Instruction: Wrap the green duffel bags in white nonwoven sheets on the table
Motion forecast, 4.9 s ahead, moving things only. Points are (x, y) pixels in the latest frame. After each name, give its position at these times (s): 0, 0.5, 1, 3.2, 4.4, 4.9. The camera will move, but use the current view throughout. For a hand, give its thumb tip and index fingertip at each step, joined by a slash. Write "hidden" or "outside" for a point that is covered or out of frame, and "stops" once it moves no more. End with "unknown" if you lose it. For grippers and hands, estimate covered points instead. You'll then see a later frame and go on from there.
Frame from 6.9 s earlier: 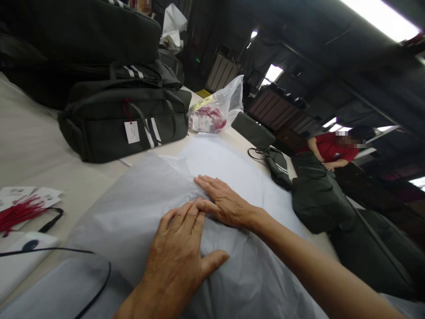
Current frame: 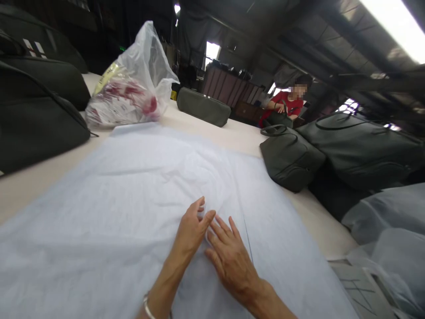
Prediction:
white nonwoven sheet: (159, 222) (167, 207) (169, 207) (167, 207) (169, 208) (171, 209)
left hand: (210, 212)/(204, 200) (200, 206)/(200, 215) (190, 197)/(189, 202) (202, 214)/(205, 217) (200, 223)/(202, 204) (213, 197)/(212, 187)
right hand: (210, 248)/(204, 231) (243, 193)/(248, 186) (244, 193)/(241, 189) (244, 275)/(246, 286) (216, 206)/(221, 190) (212, 211)/(216, 196)

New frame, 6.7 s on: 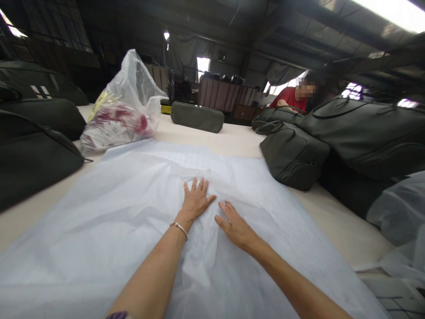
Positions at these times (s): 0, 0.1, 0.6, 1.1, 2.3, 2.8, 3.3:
white nonwoven sheet: (176, 230) (173, 229) (182, 224) (187, 224) (178, 226) (196, 222) (214, 218)
right hand: (216, 216)/(219, 204) (219, 209)/(217, 200) (227, 188)/(228, 178) (225, 189)/(225, 179) (211, 180)/(212, 175) outside outside

